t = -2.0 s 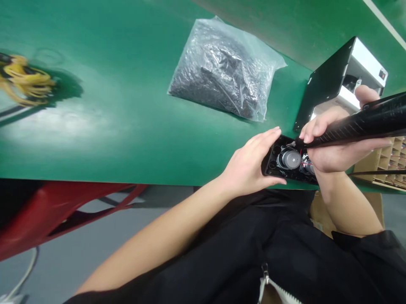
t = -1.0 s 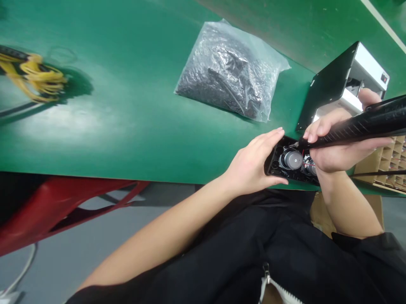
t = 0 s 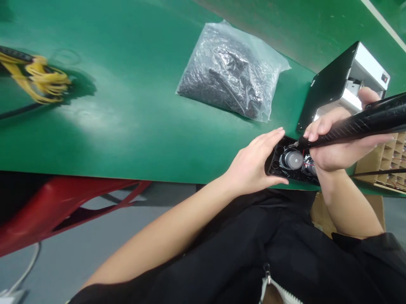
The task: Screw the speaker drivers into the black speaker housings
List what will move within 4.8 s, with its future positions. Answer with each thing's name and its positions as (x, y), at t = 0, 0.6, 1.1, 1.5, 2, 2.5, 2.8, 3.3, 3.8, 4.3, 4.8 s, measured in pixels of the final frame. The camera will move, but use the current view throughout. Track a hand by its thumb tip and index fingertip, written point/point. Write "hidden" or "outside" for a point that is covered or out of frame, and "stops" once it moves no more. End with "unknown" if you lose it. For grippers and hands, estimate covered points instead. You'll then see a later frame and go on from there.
black electric screwdriver: (362, 123) (363, 126) (363, 126) (362, 126) (364, 126) (382, 120) (338, 122) (337, 123) outside outside outside
black speaker housing: (301, 162) (301, 162) (302, 162) (302, 162) (301, 162) (301, 160) (291, 162) (291, 162) (304, 163) (307, 164) (308, 164)
right hand: outside/(362, 91) outside/(366, 97) outside/(369, 93) outside/(368, 93) outside/(364, 95) (369, 156)/(328, 109) (326, 143)/(304, 116) (315, 149)/(299, 126) outside outside outside

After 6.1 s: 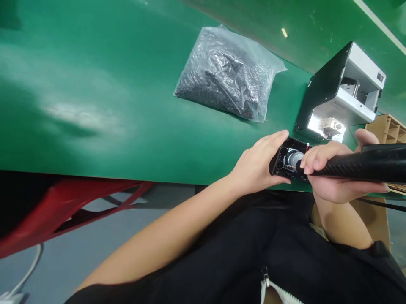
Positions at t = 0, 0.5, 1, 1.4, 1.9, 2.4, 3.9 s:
black electric screwdriver: (362, 165) (358, 161) (359, 156) (355, 163) (347, 167) (345, 168) (393, 202)
left hand: (289, 183)/(290, 132) (289, 184)/(291, 133) (289, 184)/(290, 134) (289, 183)/(292, 133) (291, 184)/(292, 133) (291, 184)/(293, 133) (288, 187)/(290, 186)
right hand: outside/(361, 134) outside/(359, 131) (405, 176)/(351, 135) (405, 185)/(357, 136) outside/(358, 138) outside/(355, 140) outside

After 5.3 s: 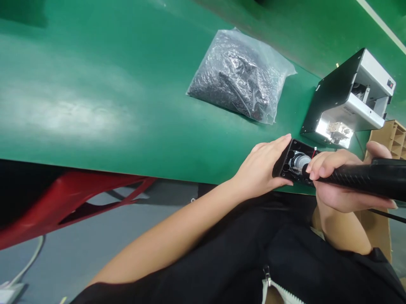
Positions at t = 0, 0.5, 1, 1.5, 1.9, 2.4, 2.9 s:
right hand: outside/(372, 146) outside/(366, 155) outside/(376, 146) outside/(372, 144) outside/(369, 143) outside/(372, 142) outside/(377, 147)

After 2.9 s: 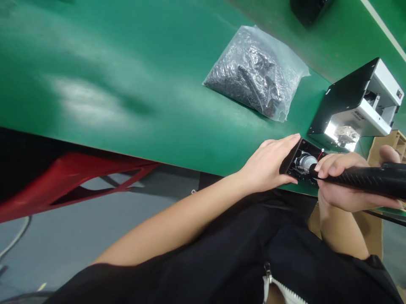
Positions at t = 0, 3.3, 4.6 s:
black electric screwdriver: (368, 179) (357, 156) (372, 154)
black speaker housing: (313, 165) outside outside
left hand: (294, 184)/(304, 136) outside unknown
right hand: outside/(388, 149) (363, 161)/(346, 143) (346, 171)/(373, 162)

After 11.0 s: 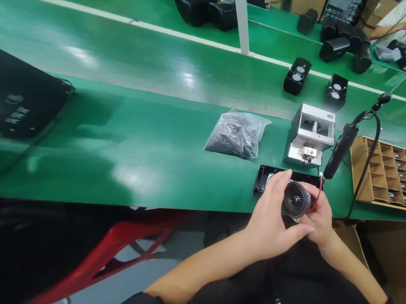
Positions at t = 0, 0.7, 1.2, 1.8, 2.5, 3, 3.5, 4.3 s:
round silver speaker driver: (296, 199) (316, 190) (299, 188) (296, 188) (297, 188) (297, 188) (297, 189) (300, 184)
left hand: (309, 225)/(291, 173) (286, 193)/(288, 196) (279, 182)/(280, 187) (277, 181)/(280, 180) (275, 184)/(279, 179) (274, 187)/(279, 182) (275, 185)/(281, 183) (300, 193)/(303, 185)
right hand: (293, 209)/(298, 188) (314, 201)/(316, 183) (298, 198)/(300, 185) (302, 194)/(297, 185) (300, 196)/(297, 184) (301, 196)/(297, 184) (301, 196)/(297, 185) (331, 156)/(338, 140)

